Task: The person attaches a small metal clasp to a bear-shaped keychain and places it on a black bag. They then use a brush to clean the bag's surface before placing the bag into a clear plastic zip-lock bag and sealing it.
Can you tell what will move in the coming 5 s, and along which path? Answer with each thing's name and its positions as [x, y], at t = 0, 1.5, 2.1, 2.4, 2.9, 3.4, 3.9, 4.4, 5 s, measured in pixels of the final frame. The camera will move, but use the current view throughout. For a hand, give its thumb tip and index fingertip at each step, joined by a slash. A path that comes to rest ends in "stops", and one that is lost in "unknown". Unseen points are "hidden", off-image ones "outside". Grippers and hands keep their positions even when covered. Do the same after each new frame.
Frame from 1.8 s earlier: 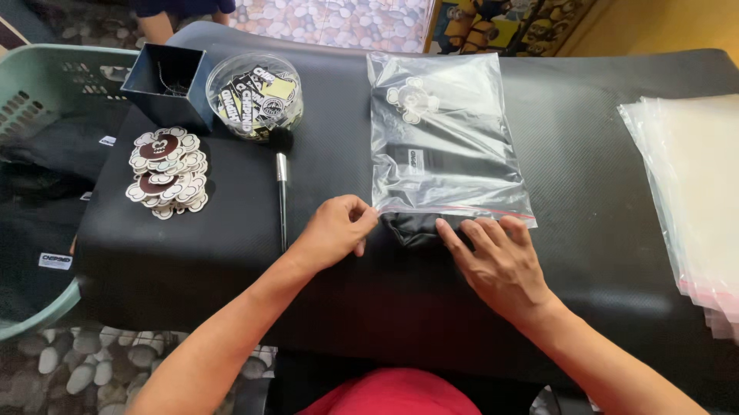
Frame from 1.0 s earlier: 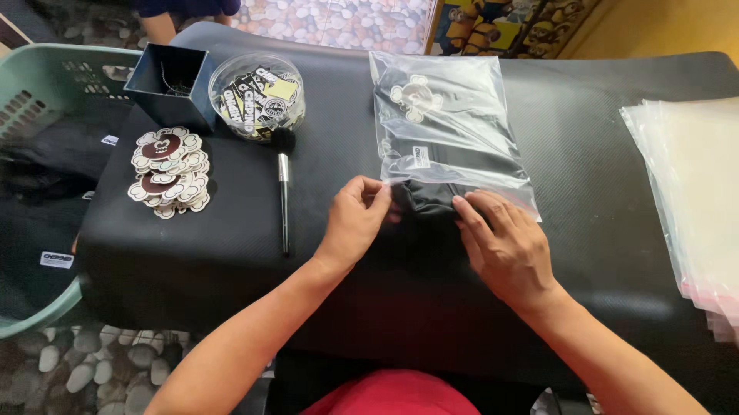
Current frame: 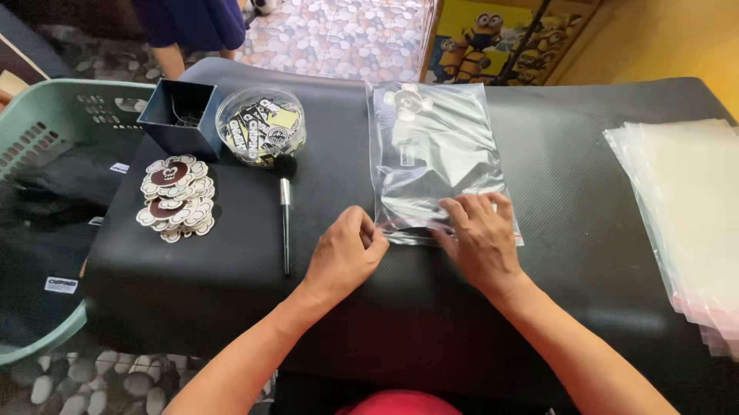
clear zip-lock bag with red seal: [439, 159] [445, 179] [441, 181] [443, 183] [442, 180] [441, 182] stops
folded black fabric bag: [436, 164] [445, 176] [440, 178] stops
left hand: [379, 234]/[369, 235] [376, 247]/[383, 245] [377, 254]/[374, 242] [361, 243]/[353, 255] [361, 244]/[363, 258] [362, 249]/[363, 268] [361, 247]/[363, 268] [360, 248]/[362, 265] [363, 250]/[347, 252]
right hand: [434, 231]/[442, 204] [481, 250]/[472, 243] [476, 251]/[471, 241] [525, 256]/[541, 241] [517, 261]/[517, 276] [521, 258]/[517, 277] [516, 274]/[515, 283] [514, 273]/[515, 286] [523, 253]/[536, 262]

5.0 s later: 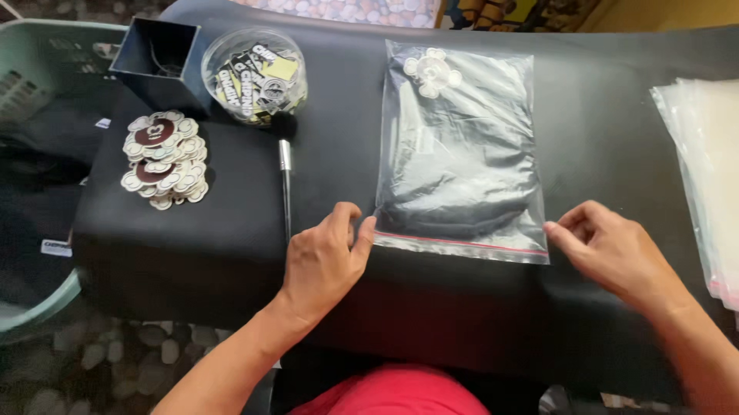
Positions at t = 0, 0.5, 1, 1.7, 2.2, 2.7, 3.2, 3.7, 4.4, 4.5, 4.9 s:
clear zip-lock bag with red seal: [462, 152] [450, 142] [450, 142] [450, 142] [466, 148] [470, 149] [465, 146] [464, 149] [460, 150] stops
black CHIPINO logo sticker: hidden hidden hidden [409, 73] [523, 240] [484, 218] [487, 193] [492, 179] stops
left hand: [371, 223]/[353, 224] [390, 227]/[363, 209] [388, 225]/[361, 211] [404, 245]/[385, 213] [450, 219]/[447, 215] [469, 196]/[464, 195] [467, 219]/[462, 216] [444, 233]/[448, 233] [458, 250]/[440, 247] [479, 257]/[466, 240] [528, 250]/[525, 246]
right hand: [549, 229]/[562, 239] [335, 98]/[334, 98] [247, 103]/[233, 61] [448, 60]/[444, 59] [558, 239]/[554, 228] [477, 246]/[475, 224] [448, 213]/[475, 199] [457, 270]/[481, 234] [548, 249]/[538, 255] stops

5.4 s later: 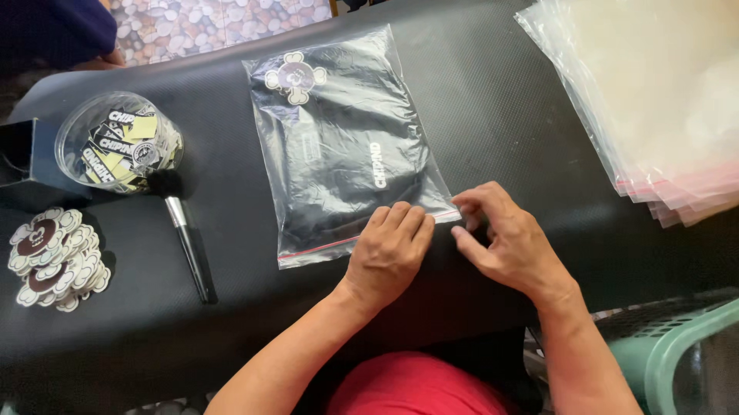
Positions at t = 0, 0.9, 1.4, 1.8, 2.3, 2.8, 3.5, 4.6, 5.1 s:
right hand: [452, 228]/[456, 203] [452, 213]/[444, 213] [451, 215]/[444, 212] [450, 214]/[445, 214] [451, 216]/[448, 211] [452, 215]/[449, 213] [449, 217]/[448, 209] [441, 217]/[438, 218] [443, 219]/[439, 214]

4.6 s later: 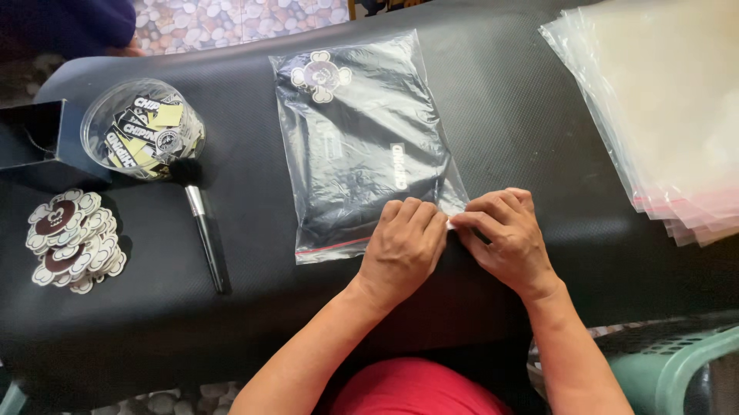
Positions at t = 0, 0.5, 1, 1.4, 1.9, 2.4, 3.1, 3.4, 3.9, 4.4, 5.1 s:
left hand: [445, 222]/[437, 226] [441, 220]/[434, 228] [441, 219]/[434, 227] [441, 221]/[435, 226] [435, 222]/[431, 230] stops
right hand: [458, 221]/[456, 222] [460, 223]/[458, 218] [459, 224]/[457, 218] [455, 224]/[454, 221] [452, 223]/[451, 213] [451, 222]/[449, 222] [449, 223]/[449, 225] [450, 226]/[448, 224] [448, 226]/[447, 221] stops

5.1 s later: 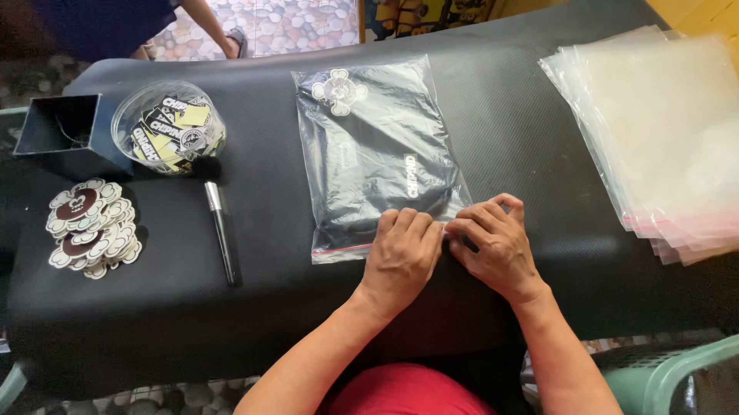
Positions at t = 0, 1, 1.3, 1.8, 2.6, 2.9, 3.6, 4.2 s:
left hand: [442, 229]/[434, 234] [429, 230]/[425, 237] [431, 228]/[425, 238] [427, 231]/[421, 241] [424, 230]/[418, 241] [426, 231]/[417, 240] [423, 230]/[414, 243] [417, 227]/[413, 245]
right hand: [448, 233]/[450, 230] [449, 230]/[446, 230] [445, 234]/[441, 228] [444, 231]/[440, 229] [437, 233]/[438, 223] [431, 232]/[434, 231] [433, 231]/[432, 228] [429, 227]/[429, 231]

